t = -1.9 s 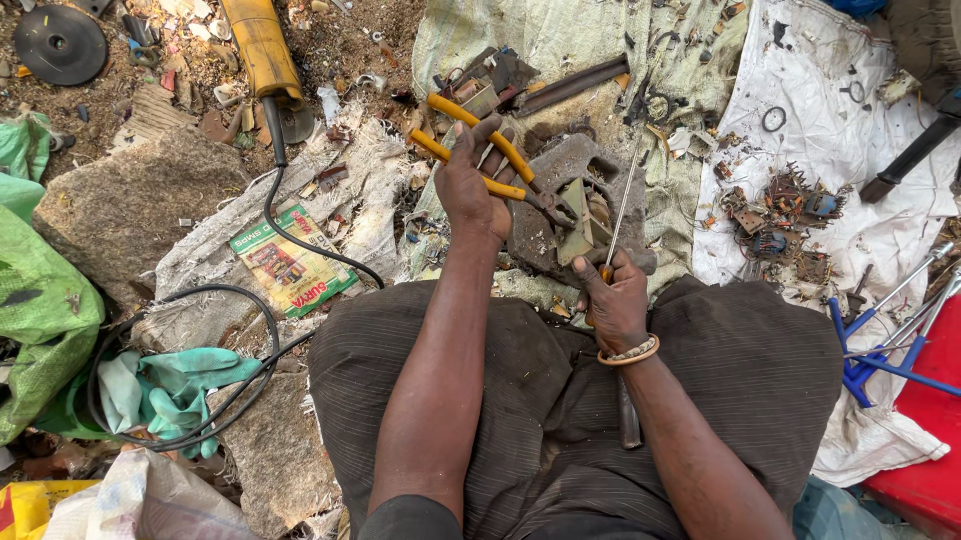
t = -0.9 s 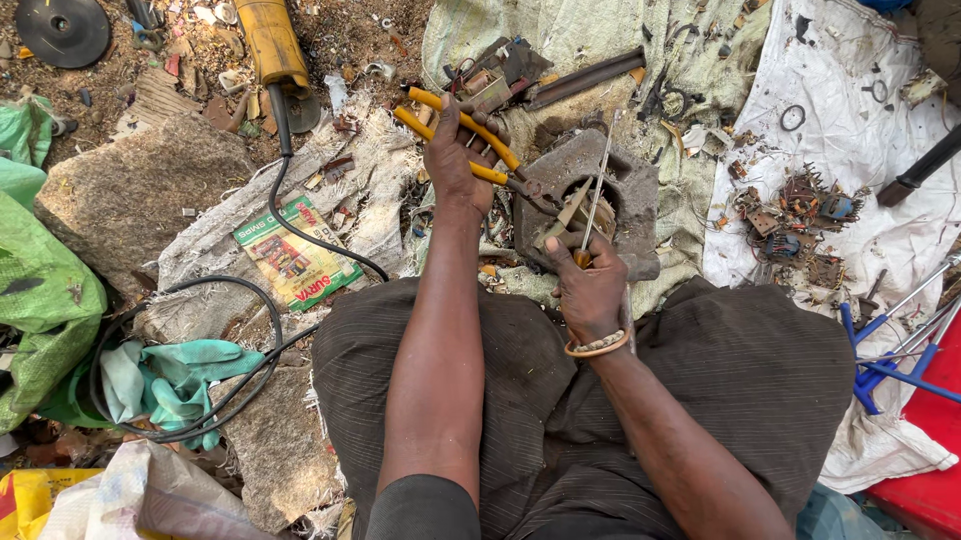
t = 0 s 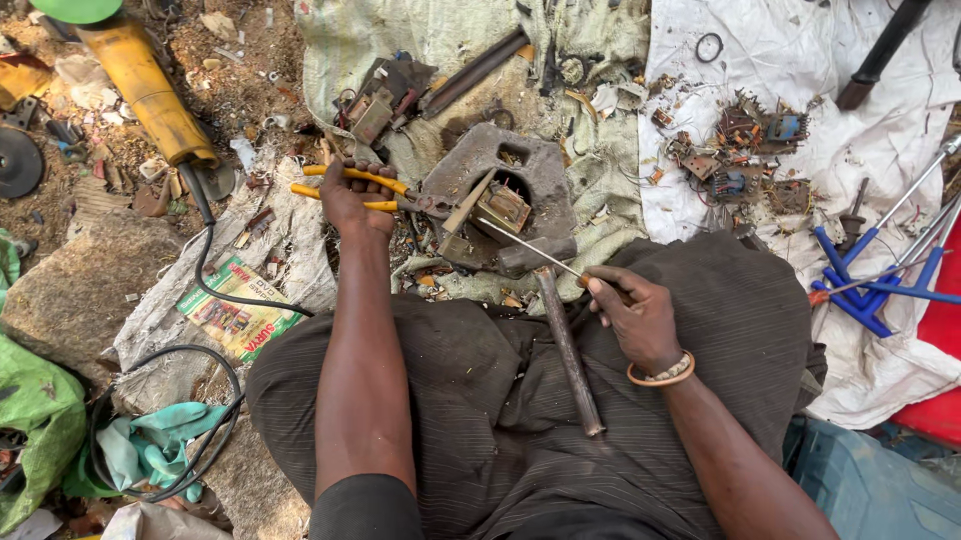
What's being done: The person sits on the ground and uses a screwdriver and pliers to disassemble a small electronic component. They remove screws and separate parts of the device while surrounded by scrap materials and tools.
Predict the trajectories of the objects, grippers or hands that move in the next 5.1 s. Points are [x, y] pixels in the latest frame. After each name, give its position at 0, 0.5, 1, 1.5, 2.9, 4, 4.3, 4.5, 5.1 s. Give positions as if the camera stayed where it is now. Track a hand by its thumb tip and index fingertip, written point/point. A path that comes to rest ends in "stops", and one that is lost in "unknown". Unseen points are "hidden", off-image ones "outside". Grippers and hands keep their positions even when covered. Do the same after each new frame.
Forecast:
orange-handled screwdriver: [559, 264] [558, 257] [553, 258] [554, 259] [554, 253] [489, 215] [487, 199] [499, 182] [589, 256]
right hand: [594, 285]/[588, 270] [588, 282]/[585, 264] [584, 279]/[582, 263] [580, 277]/[576, 267] [603, 264]/[598, 272] [502, 244]/[532, 234] [495, 233]/[523, 229] [499, 231]/[534, 224] [612, 295]/[617, 275]

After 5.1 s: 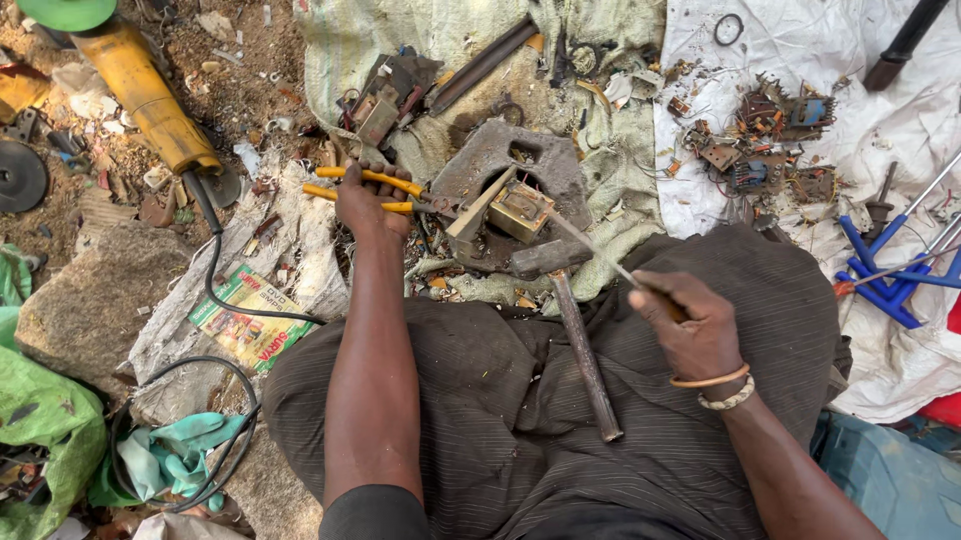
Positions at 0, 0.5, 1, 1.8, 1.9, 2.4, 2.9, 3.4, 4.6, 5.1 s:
orange-handled screwdriver: [608, 260] [581, 271] [570, 263] [573, 261] [574, 261] [573, 264] [574, 256] [569, 261] [587, 249] [582, 253]
right hand: [634, 300]/[638, 278] [608, 292]/[602, 281] [601, 281]/[596, 278] [605, 271]/[601, 287] [606, 273]/[599, 274] [601, 272]/[594, 268] [607, 292]/[599, 264] [598, 276]/[587, 271] [612, 255]/[599, 258] [617, 264]/[606, 268]

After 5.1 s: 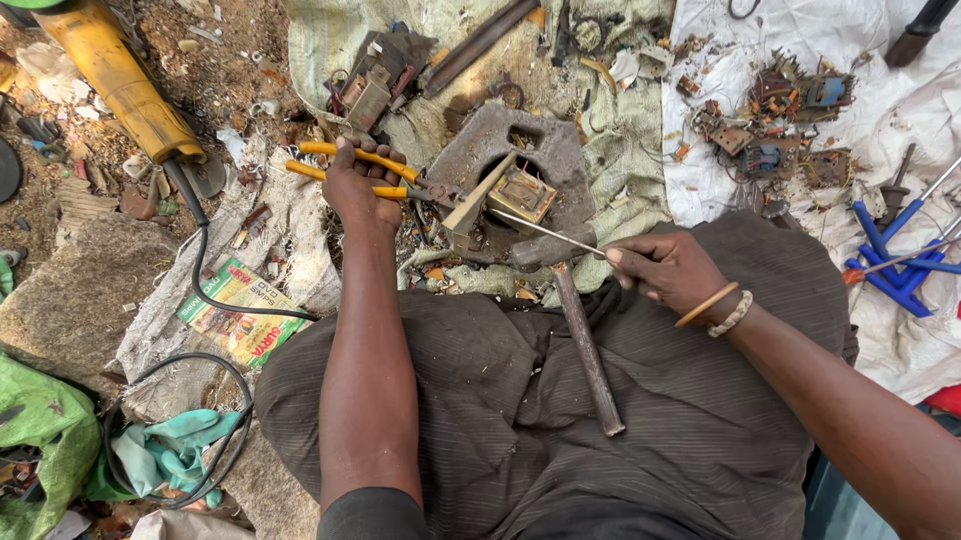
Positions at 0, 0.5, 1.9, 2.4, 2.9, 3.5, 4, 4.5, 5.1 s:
right hand: [613, 257]/[602, 260] [603, 264]/[593, 260] [611, 249]/[596, 257] [600, 283]/[587, 254] [614, 282]/[595, 248] [610, 271]/[599, 242] [602, 263]/[600, 238] [596, 250]/[583, 244] [606, 261]/[604, 243]

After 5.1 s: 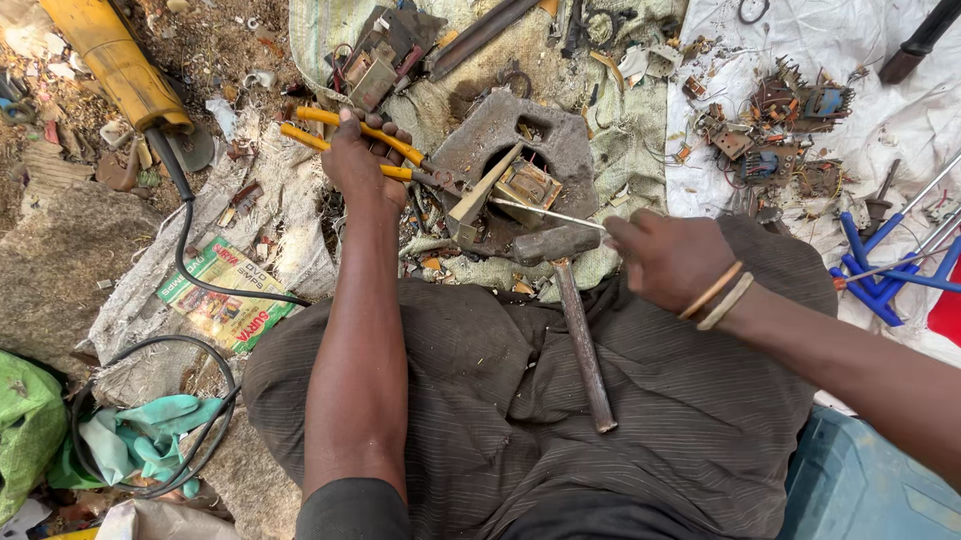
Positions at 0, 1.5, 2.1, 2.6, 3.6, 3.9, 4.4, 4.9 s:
yellow-handled pliers: [387, 158] [384, 158] [351, 175] [415, 206] [261, 224] [267, 198] stops
orange-handled screwdriver: [581, 222] [577, 249] [582, 309] [550, 284] [368, 370] [468, 306] [576, 256] [497, 206]
left hand: [341, 117]/[360, 124] [339, 124]/[359, 129] [291, 143]/[313, 139] [392, 150]/[422, 129] [207, 193]/[215, 177] [242, 167]/[251, 178] [484, 202]/[464, 161] [475, 187]/[461, 150]
right hand: [615, 253]/[612, 236] [605, 287]/[614, 266] [564, 260]/[559, 259] [521, 253]/[513, 237] [334, 319]/[318, 266] [424, 298]/[398, 273] [555, 240]/[555, 226] [508, 193]/[491, 159]

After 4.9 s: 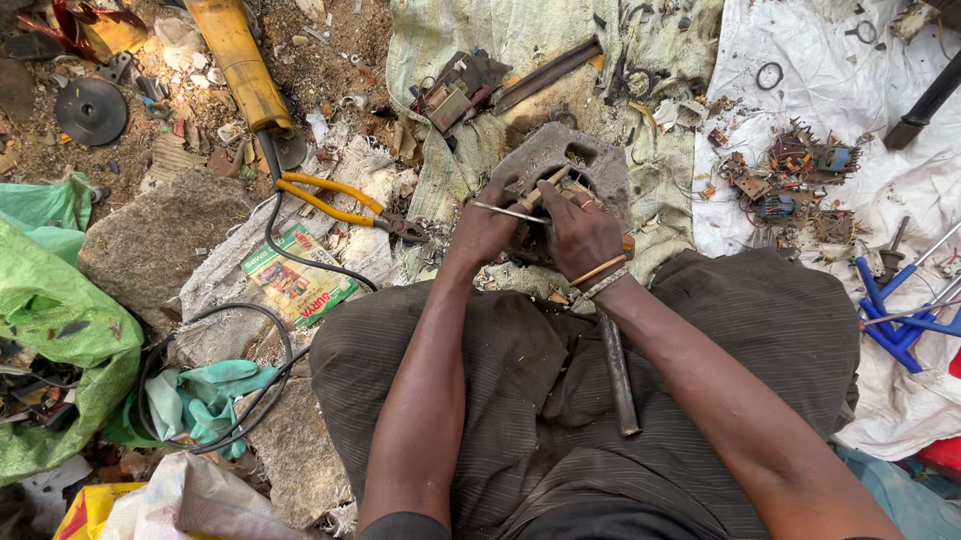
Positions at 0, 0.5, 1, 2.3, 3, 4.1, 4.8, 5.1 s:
orange-handled screwdriver: [547, 222] [542, 220] [542, 218] [420, 222] [631, 251] [560, 141] [546, 120] [552, 116]
small metal transformer: [571, 198] [571, 200] [569, 198] [585, 183] [567, 204] [563, 204] [580, 211] [580, 207]
flat beige mounting plate: [541, 189] [541, 189] [541, 188] [555, 168] [541, 186] [540, 180] [546, 190] [548, 188]
left hand: [527, 206]/[516, 176] [526, 203]/[517, 172] [528, 202]/[518, 176] [513, 187]/[513, 185] [524, 225]/[525, 181] [509, 215]/[522, 165] [523, 213]/[528, 189] [523, 199]/[525, 189]
right hand: [557, 213]/[547, 179] [547, 215]/[539, 180] [547, 217]/[540, 193] [378, 260]/[364, 238] [669, 283]/[675, 250] [572, 113]/[567, 106] outside/[531, 22] outside/[551, 39]

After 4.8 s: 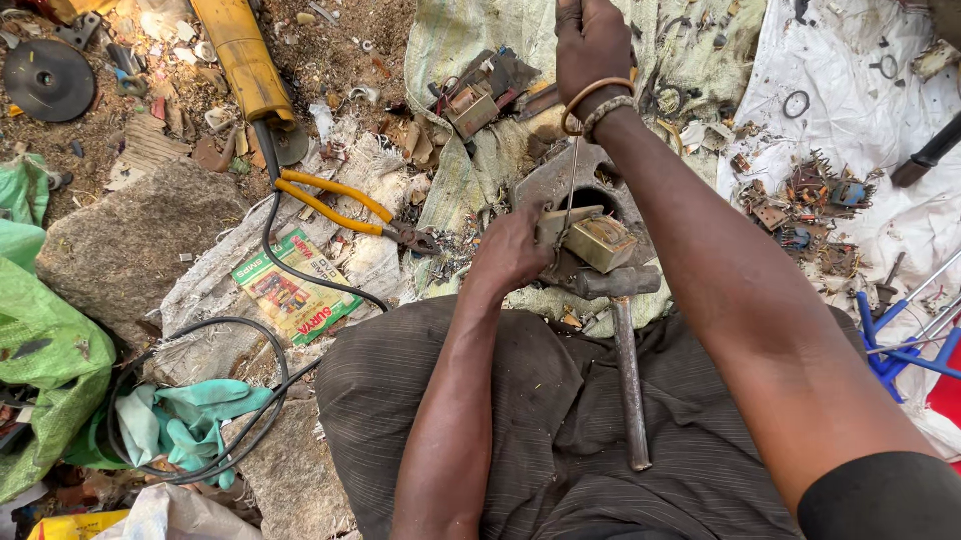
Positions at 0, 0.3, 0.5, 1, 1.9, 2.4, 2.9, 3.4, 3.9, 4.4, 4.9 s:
orange-handled screwdriver: [575, 147] [589, 149] [612, 184] [615, 161] [596, 194] [615, 276] [686, 304] [666, 252] [646, 272] [646, 275] hidden
small metal transformer: [599, 241] [600, 238] [596, 237] [597, 243] [579, 242] [594, 238] [585, 232] [568, 226] [564, 220] [577, 241] [582, 232]
flat beige mounting plate: [568, 219] [570, 218] [568, 210] [576, 211] [566, 207] [561, 205] [555, 195] [544, 192] [542, 188] [558, 204] [553, 179]
left hand: [540, 240]/[546, 214] [543, 226]/[544, 214] [537, 216]/[539, 215] [546, 216]/[551, 191] [545, 206]/[553, 183] [534, 190]/[535, 168] [530, 196]/[531, 166] [526, 194]/[522, 175] [550, 202]/[530, 193] [616, 216]/[567, 180] [568, 180]/[553, 156]
right hand: outside/[570, 41] [608, 15]/[597, 68] [666, 94]/[641, 141] [673, 32]/[652, 82] [628, 95]/[605, 139] [684, 303]/[644, 320] [564, 257]/[614, 197] [561, 254]/[576, 203] [551, 232]/[588, 185] [557, 263]/[569, 234] [572, 263]/[595, 211]

